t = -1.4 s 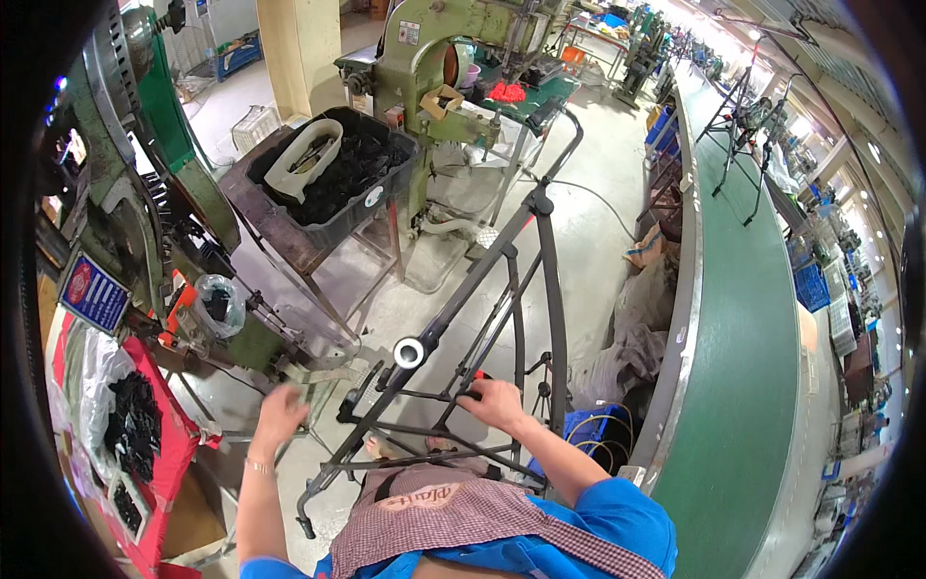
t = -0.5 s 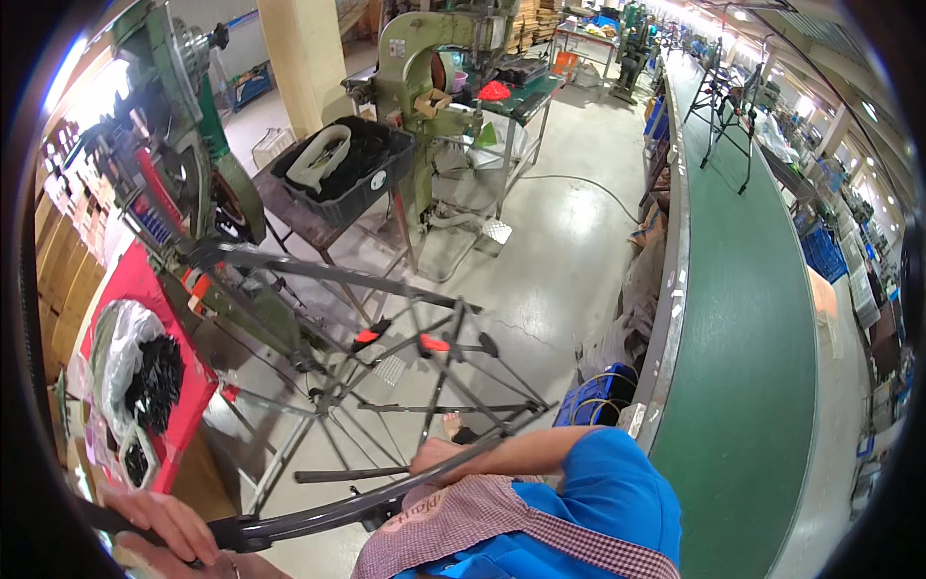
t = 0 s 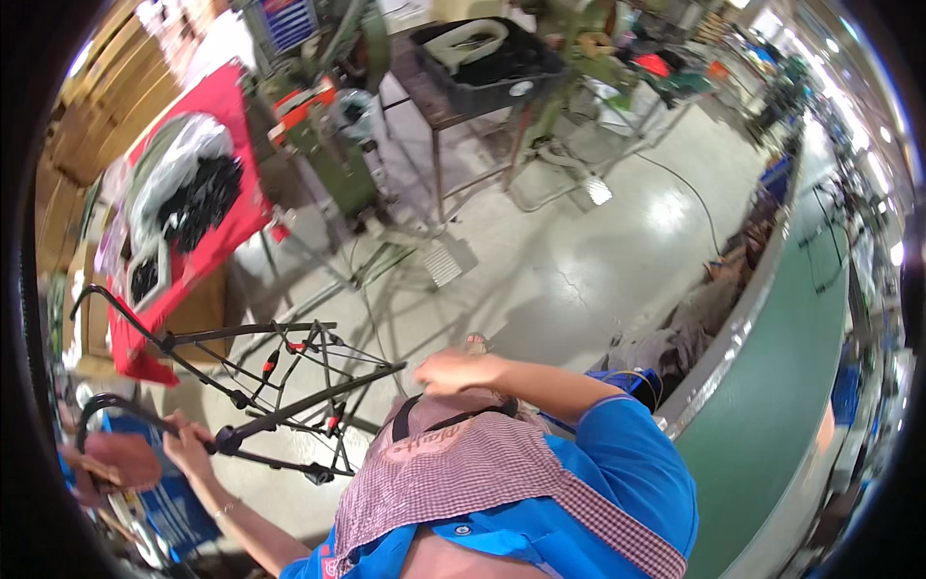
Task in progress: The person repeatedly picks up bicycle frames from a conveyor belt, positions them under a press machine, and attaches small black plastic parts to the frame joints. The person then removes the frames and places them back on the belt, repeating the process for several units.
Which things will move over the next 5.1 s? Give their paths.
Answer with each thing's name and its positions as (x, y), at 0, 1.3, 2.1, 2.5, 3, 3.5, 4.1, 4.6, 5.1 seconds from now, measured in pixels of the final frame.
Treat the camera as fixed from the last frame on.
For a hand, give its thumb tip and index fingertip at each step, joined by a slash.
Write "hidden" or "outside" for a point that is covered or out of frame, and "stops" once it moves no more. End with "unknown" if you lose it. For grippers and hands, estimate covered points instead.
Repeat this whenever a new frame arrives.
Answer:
black tubular frame with red clips: (263, 398) (145, 362) stops
small black plastic piece: hidden hidden hidden (210, 235) (206, 242) (249, 235) (275, 221) (319, 118) hidden
left hand: (176, 413)/(183, 421) (289, 299)/(284, 298) (215, 236)/(209, 239) (214, 236)/(209, 232) (208, 243)/(204, 239) (249, 238)/(247, 234) (273, 221)/(271, 219) (305, 121)/(307, 124) (309, 165)/(317, 170)
right hand: (431, 391)/(425, 384) (376, 132)/(372, 117) (367, 116)/(368, 111) (365, 121)/(366, 114) (360, 124)/(363, 126) (324, 116)/(329, 121) (362, 116)/(362, 111) (360, 111)/(359, 104) (408, 109)/(410, 111)

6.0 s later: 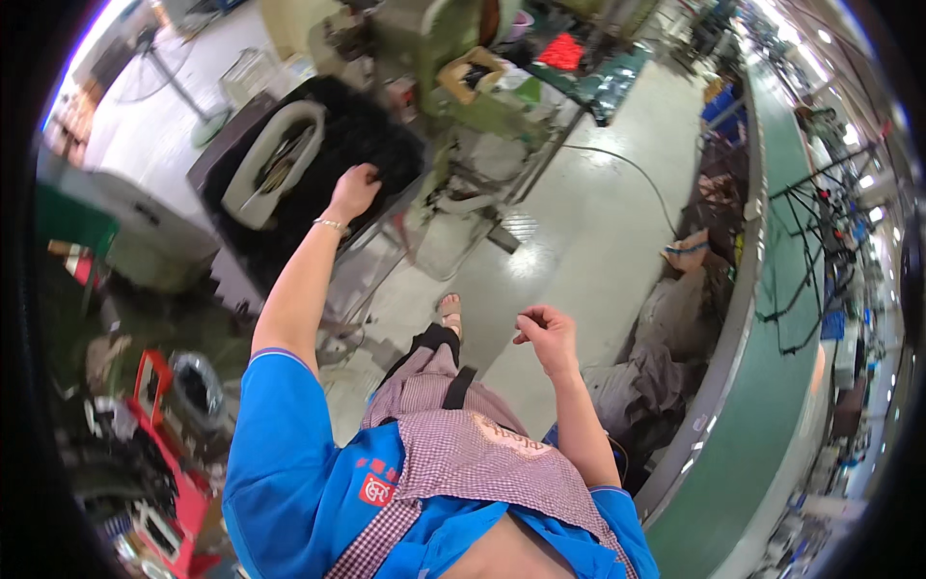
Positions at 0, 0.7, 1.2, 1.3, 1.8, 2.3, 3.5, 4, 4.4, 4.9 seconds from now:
small black plastic part: hidden (358, 173) (458, 166) (480, 166) (584, 170) (596, 118) (566, 107) (566, 109) (556, 120) hidden
long black plastic strip: hidden (625, 93) (625, 93) (625, 93) (620, 95) (629, 90) (612, 155) (604, 168) (593, 148) (566, 141)
left hand: (380, 186)/(378, 178) (367, 181)/(356, 183) (362, 165)/(357, 170) (393, 166)/(392, 169) (582, 163)/(579, 163) (601, 123)/(601, 122) (560, 104)/(556, 102) (559, 104)/(556, 103) (553, 115)/(547, 113) (536, 123)/(531, 118)
right hand: (519, 320)/(518, 317) (573, 110)/(571, 108) (587, 105)/(588, 110) (607, 110)/(603, 101) (613, 124)/(600, 106) (623, 116)/(620, 104) (620, 146)/(610, 134) (610, 160)/(600, 148) (599, 137)/(588, 125) (573, 115)/(567, 110)

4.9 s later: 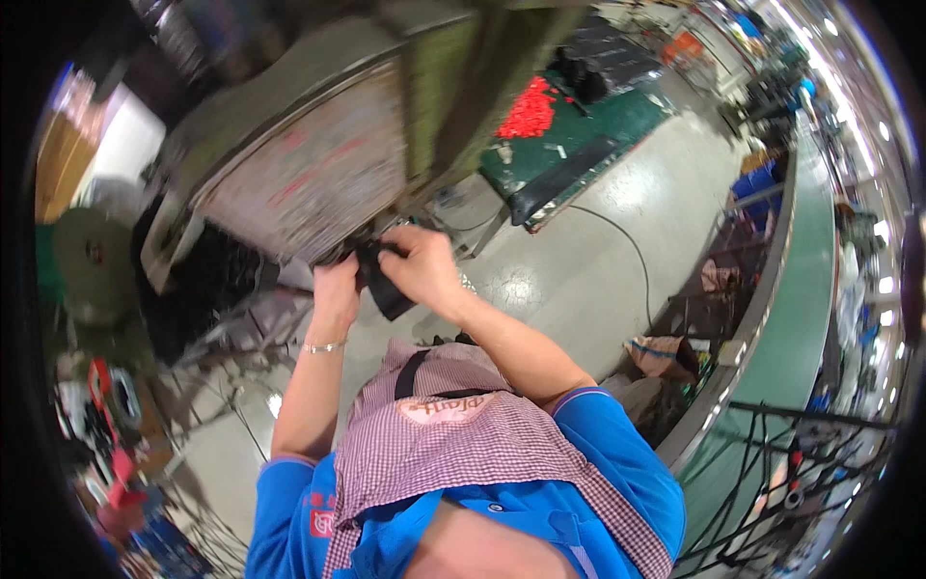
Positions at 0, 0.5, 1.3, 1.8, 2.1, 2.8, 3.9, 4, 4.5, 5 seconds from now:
black tubular frame with red clips: (789, 478) (789, 478) (789, 478) (789, 478) (789, 478) (736, 525) outside outside outside (451, 530)
long black plastic strip: (383, 279) (418, 278) (433, 265) stops
thin black-handled tool: (577, 100) (577, 100) (567, 87) (542, 242) (518, 428) (547, 564) hidden hidden hidden hidden
small red plastic clip: hidden hidden hidden (498, 241) hidden hidden hidden hidden (496, 279) (445, 201)
left hand: (356, 246)/(359, 234) (341, 267)/(344, 264) (341, 307)/(326, 306) (438, 465)/(428, 465) (535, 530)/(531, 530) (807, 475)/(812, 466) outside outside outside outside
right hand: (387, 252)/(385, 240) (474, 207)/(473, 187) (566, 107)/(568, 107) (502, 245)/(493, 243) (490, 445)/(484, 446) outside/(532, 578) (467, 561)/(480, 547) (481, 497)/(496, 483) (500, 282)/(516, 285) (457, 218)/(463, 225)

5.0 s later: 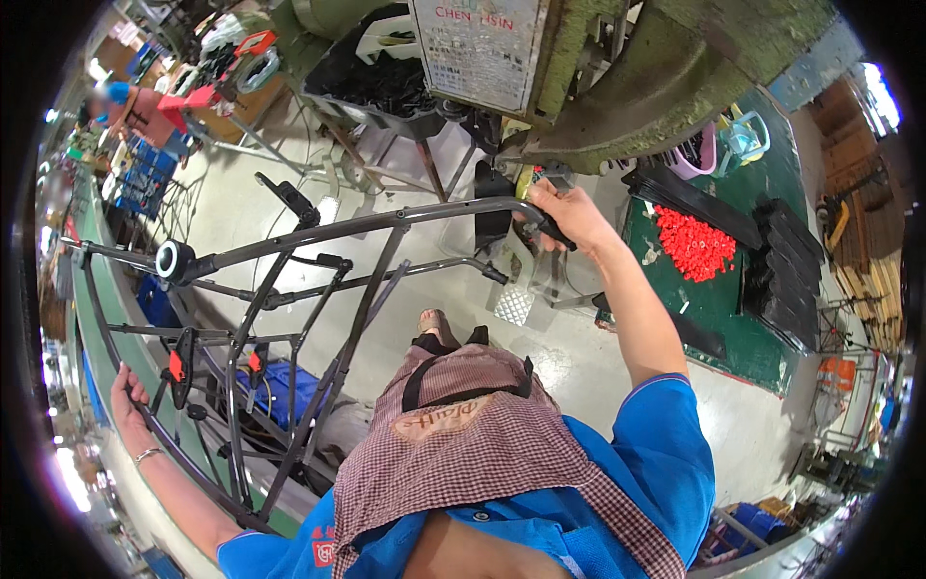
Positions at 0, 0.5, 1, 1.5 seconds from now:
black tubular frame with red clips: (268, 311) (309, 226) (320, 205) (326, 218)
small red plastic clip: (538, 174) (526, 174) (513, 175) (501, 175)
left hand: (121, 360)/(126, 372) (180, 233)/(179, 246) (196, 206)/(195, 217) (192, 209)/(194, 219)
right hand: (532, 190)/(532, 203) (568, 181)/(575, 189) (566, 198)/(572, 201) (486, 178)/(508, 186)

